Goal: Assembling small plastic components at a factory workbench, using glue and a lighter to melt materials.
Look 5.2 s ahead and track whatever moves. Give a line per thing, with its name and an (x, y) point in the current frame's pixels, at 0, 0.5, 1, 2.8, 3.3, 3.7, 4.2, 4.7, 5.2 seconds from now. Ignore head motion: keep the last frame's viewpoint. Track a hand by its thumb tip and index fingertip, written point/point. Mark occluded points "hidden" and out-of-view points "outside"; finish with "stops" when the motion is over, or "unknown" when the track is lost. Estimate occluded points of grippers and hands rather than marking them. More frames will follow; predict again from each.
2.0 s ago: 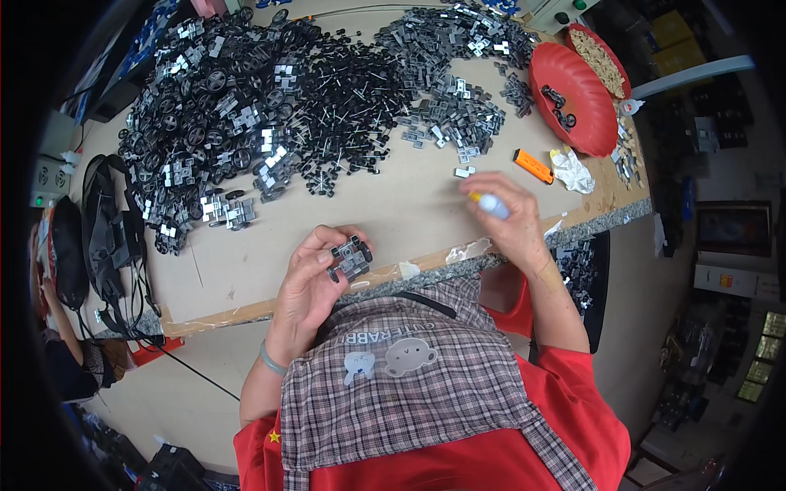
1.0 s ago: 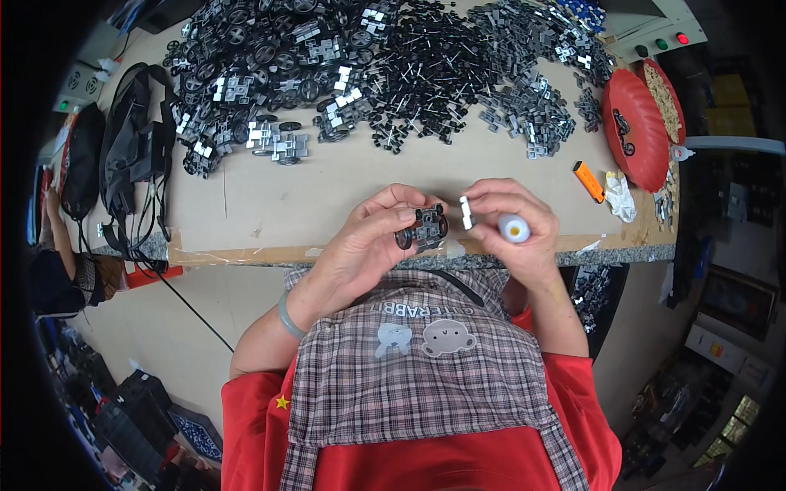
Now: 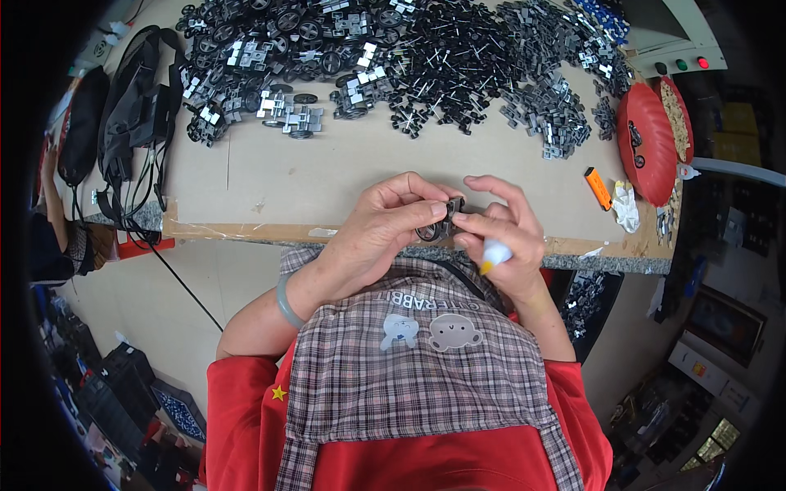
small glue bottle with yellow nozzle: (496, 252) (502, 208) (493, 218) (662, 174) (582, 184) (483, 170) (476, 177) (471, 162) (445, 164)
gray toy car chassis with black wheels: (440, 220) (454, 202) (449, 198) (638, 156) hidden hidden hidden hidden hidden
gray toy car chassis with black wheels: hidden hidden hidden hidden (342, 91) (423, 147) (432, 169) (425, 139) (403, 139)
left hand: (439, 204)/(446, 195) (450, 221)/(456, 181) (448, 217)/(447, 195) (355, 108)/(350, 81) (334, 95)/(335, 75) (390, 159)/(399, 124) (437, 184)/(438, 144) (396, 125)/(431, 111) (378, 124)/(402, 127)
right hand: (456, 234)/(458, 212) (466, 218)/(469, 202) (454, 221)/(458, 210) (651, 157)/(662, 154) (564, 166)/(573, 148) (442, 169)/(446, 124) (454, 171)/(450, 155) (435, 138)/(450, 133) (397, 139)/(423, 133)

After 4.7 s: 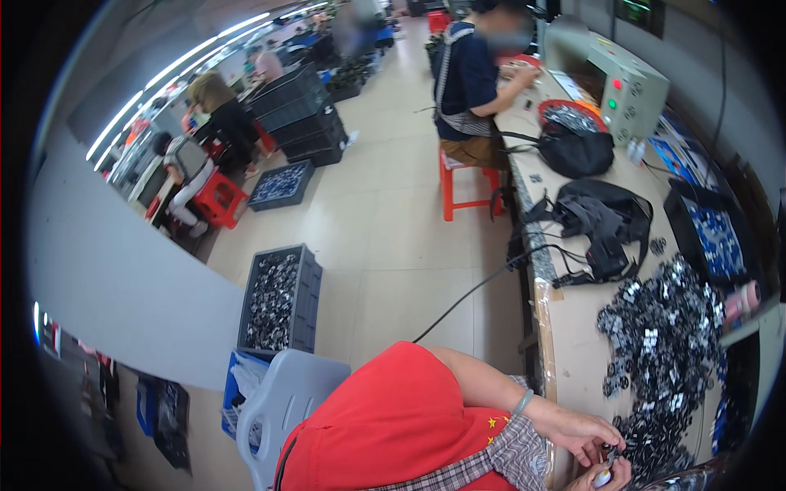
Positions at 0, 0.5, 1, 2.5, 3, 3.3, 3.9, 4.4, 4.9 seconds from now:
small glue bottle with yellow nozzle: (602, 479) (603, 468) (575, 473) (609, 480) (612, 481) (615, 484) (574, 489) (568, 478) (595, 490)
gray toy car chassis with black wheels: (609, 453) (612, 444) (598, 448) (587, 454) (586, 456) (588, 458) (579, 462) (578, 463) (586, 456)
metal axle with small black wheels: hidden hidden hidden hidden (624, 470) (627, 469) (590, 459) (586, 462) (594, 453)
left hand: (618, 437)/(621, 448) (618, 429)/(616, 440) (607, 434)/(612, 446) (595, 440)/(599, 447) (595, 441)/(596, 449) (597, 443)/(598, 450) (589, 450)/(592, 453) (589, 455)/(589, 458) (596, 441)/(596, 449)
right hand: (612, 457)/(615, 463) (614, 442)/(616, 452) (583, 455)/(600, 459) (610, 478)/(622, 473) (615, 476)/(624, 474) (621, 474)/(631, 472) (579, 473)/(595, 467) (580, 478)/(590, 470) (588, 490)/(611, 482)

